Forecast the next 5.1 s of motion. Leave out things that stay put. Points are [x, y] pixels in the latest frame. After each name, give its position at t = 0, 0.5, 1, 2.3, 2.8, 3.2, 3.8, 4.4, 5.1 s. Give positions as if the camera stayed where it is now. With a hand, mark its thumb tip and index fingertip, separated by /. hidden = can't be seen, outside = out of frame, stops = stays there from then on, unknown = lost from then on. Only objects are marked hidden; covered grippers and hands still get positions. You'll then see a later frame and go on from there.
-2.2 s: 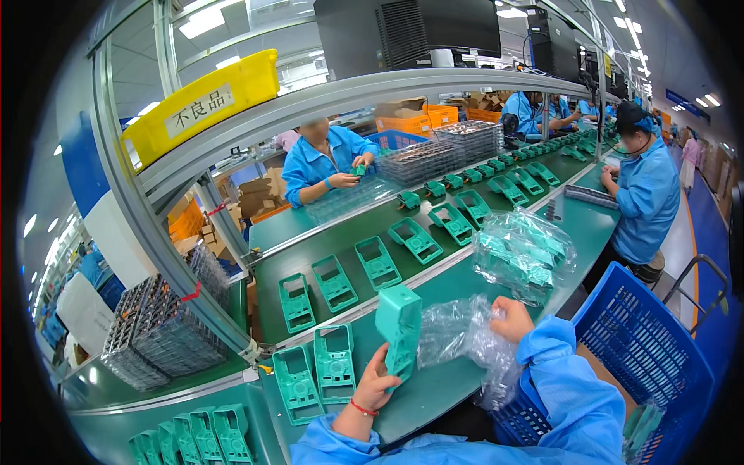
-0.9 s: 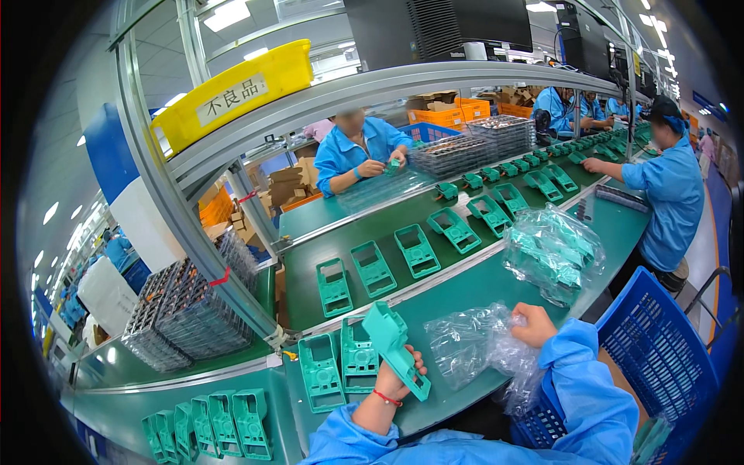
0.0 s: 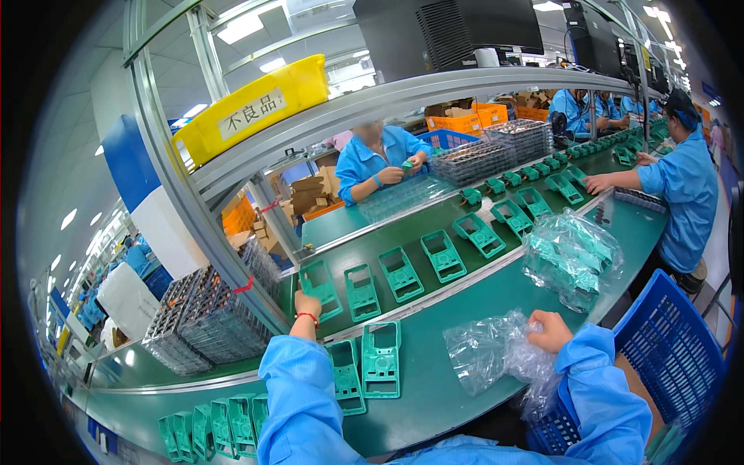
green plastic housing: [320, 289] [308, 308] [321, 309] stops
bunch of empty clear plastic bags: [507, 356] [494, 357] [545, 324] [529, 399] [484, 397] [482, 408] [480, 400] [478, 405] [474, 406]
green plastic housing: hidden hidden hidden [448, 324] [469, 335] [467, 341] [445, 343] [423, 342] [419, 340]
left hand: [313, 294]/[313, 289] [303, 316]/[295, 297] [455, 367]/[468, 343] [427, 353]/[432, 346] [445, 368]/[444, 355] [448, 376]/[440, 344] [431, 363]/[405, 336] [437, 383]/[406, 348] [434, 382]/[400, 350]
right hand: [531, 337]/[532, 324] [509, 336]/[513, 309] [574, 292]/[590, 280] [528, 365]/[511, 338] [478, 357]/[472, 334] [480, 369]/[470, 355] [485, 357]/[480, 336] [472, 364]/[472, 350] [469, 368]/[471, 352]

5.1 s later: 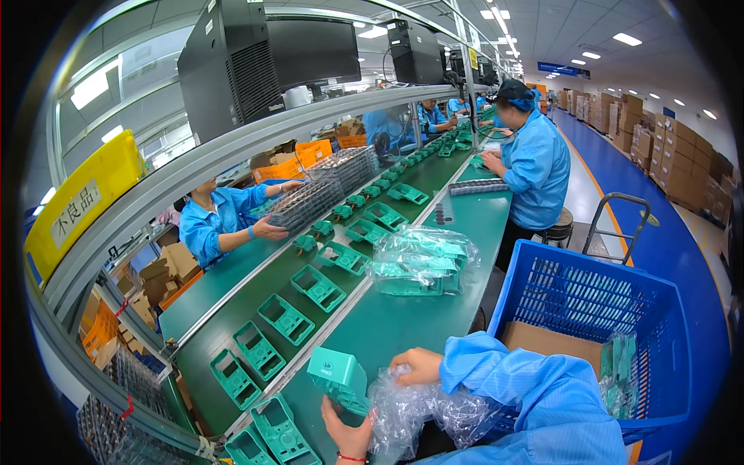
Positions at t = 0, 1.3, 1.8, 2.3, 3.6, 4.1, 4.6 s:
bunch of empty clear plastic bags: [425, 413] hidden [419, 423] [419, 425] [413, 427] stops
green plastic housing: [338, 379] [331, 391] [329, 393] hidden [324, 399] [321, 401] hidden

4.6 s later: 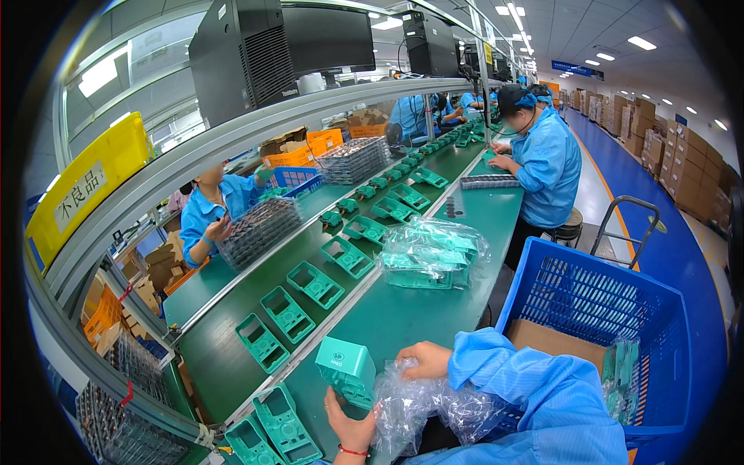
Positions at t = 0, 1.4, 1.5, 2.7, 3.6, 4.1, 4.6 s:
bunch of empty clear plastic bags: [430, 407] [413, 406] [409, 409] [417, 412] [421, 329] [490, 346] [429, 417]
green plastic housing: hidden [228, 362] [228, 367] [243, 354] stops
green plastic housing: hidden hidden hidden [334, 368] [367, 371] [362, 365] [373, 378]
right hand: [404, 376]/[399, 362] [394, 381]/[388, 363] [393, 381]/[387, 362] [398, 382]/[378, 366] [400, 324]/[384, 309] [460, 329]/[431, 305] [417, 387]/[393, 375]

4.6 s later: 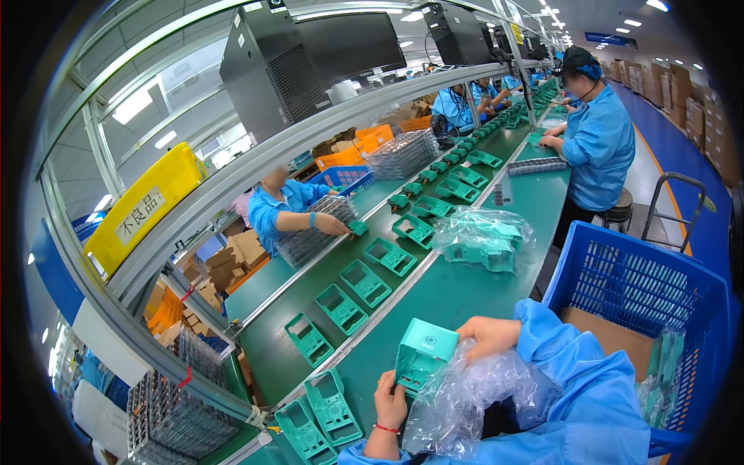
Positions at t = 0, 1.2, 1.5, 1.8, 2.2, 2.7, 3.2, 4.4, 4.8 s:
bunch of empty clear plastic bags: [474, 395] [513, 272] [526, 293] [504, 332] [501, 347] [505, 346] [473, 404] [464, 415] [471, 411]
green plastic housing: [423, 356] [277, 351] [287, 344] [285, 349] [274, 354] stops
pile of bagged green housings: [485, 239] [462, 251] [460, 277] [428, 319] [421, 325] [433, 317] stops
green plastic housing: hidden hidden hidden hidden hidden hidden [410, 345] [404, 357] [391, 383]
left hand: [404, 383]/[403, 370] [283, 369]/[282, 368] [288, 371]/[282, 357] [297, 376]/[295, 365] [384, 366]/[378, 357] [411, 355]/[379, 335] [392, 357]/[372, 331] [378, 353]/[366, 343] [364, 401]/[370, 384]
right hand: [464, 365]/[443, 353] [516, 246]/[510, 237] [519, 267]/[517, 262] [480, 310]/[478, 304] [470, 332]/[465, 325] [494, 316]/[477, 286] [453, 381]/[450, 336] [445, 375]/[448, 356] [444, 375]/[442, 364]

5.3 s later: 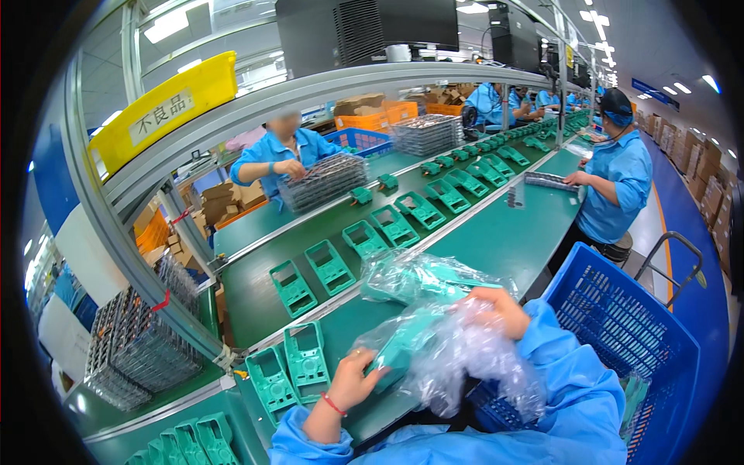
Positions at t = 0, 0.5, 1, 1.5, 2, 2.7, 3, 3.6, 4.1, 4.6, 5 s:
bunch of empty clear plastic bags: [477, 360] [505, 362] [417, 404] [419, 405] [415, 389] [421, 386] [416, 388] [413, 369] [426, 379] [439, 365] [450, 377]
green plastic housing: [401, 344] [361, 321] [385, 332] [374, 340] [312, 318] [259, 293] [247, 304] stops
green plastic housing: hidden hidden hidden hidden hidden hidden [397, 286] [345, 282] [367, 363] [375, 349] [370, 364]
left hand: [386, 371]/[379, 360] [360, 354]/[356, 355] [389, 379]/[368, 340] [379, 372]/[351, 336] [319, 346]/[290, 319] [283, 304]/[260, 301] [378, 292]/[356, 292] [323, 285]/[315, 257] [373, 348]/[381, 331] [343, 388]/[368, 367] [338, 381]/[371, 367]
right hand: [472, 317]/[466, 309] [525, 322]/[500, 301] [409, 368]/[395, 356] [417, 368]/[400, 349] [418, 357]/[411, 341] [416, 353]/[410, 343] [412, 358]/[404, 343] [416, 335]/[414, 298] [419, 335]/[409, 328] [435, 317]/[428, 313] [428, 338]/[420, 337]

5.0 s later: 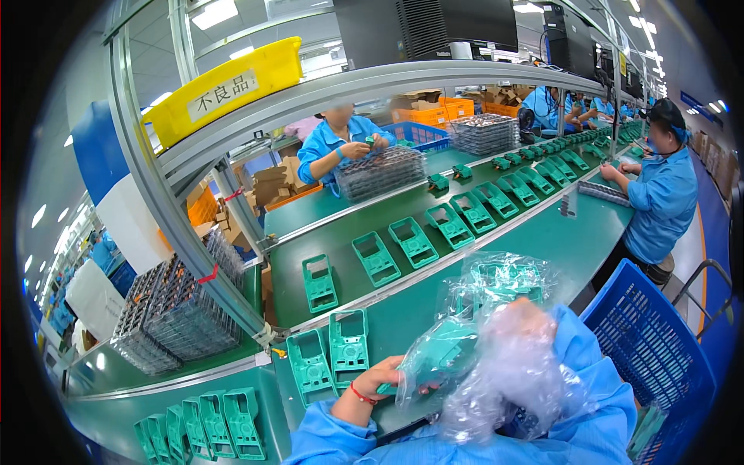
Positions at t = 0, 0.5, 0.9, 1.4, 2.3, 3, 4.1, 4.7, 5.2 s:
bunch of empty clear plastic bags: [511, 374] [536, 347] [567, 345] [461, 405] [475, 388] [469, 388] [469, 391] [464, 390] [468, 396]
green plastic housing: [432, 356] [428, 370] [417, 346] [421, 333] [311, 267] [302, 279] [317, 273] [315, 278] [327, 283]
left hand: [398, 371]/[430, 359] [398, 375]/[442, 363] [404, 355]/[429, 348] [427, 370]/[389, 324] [330, 287]/[301, 271] [319, 303]/[300, 284] [340, 289]/[330, 269] [333, 298]/[316, 289] [459, 302]/[454, 279]
right hand: [496, 333]/[487, 331] [498, 319]/[486, 316] [542, 275]/[528, 273] [459, 374]/[440, 340] [474, 360]/[463, 345] [467, 359]/[456, 344] [470, 359]/[460, 346] [465, 358]/[455, 345] [462, 364]/[451, 346]

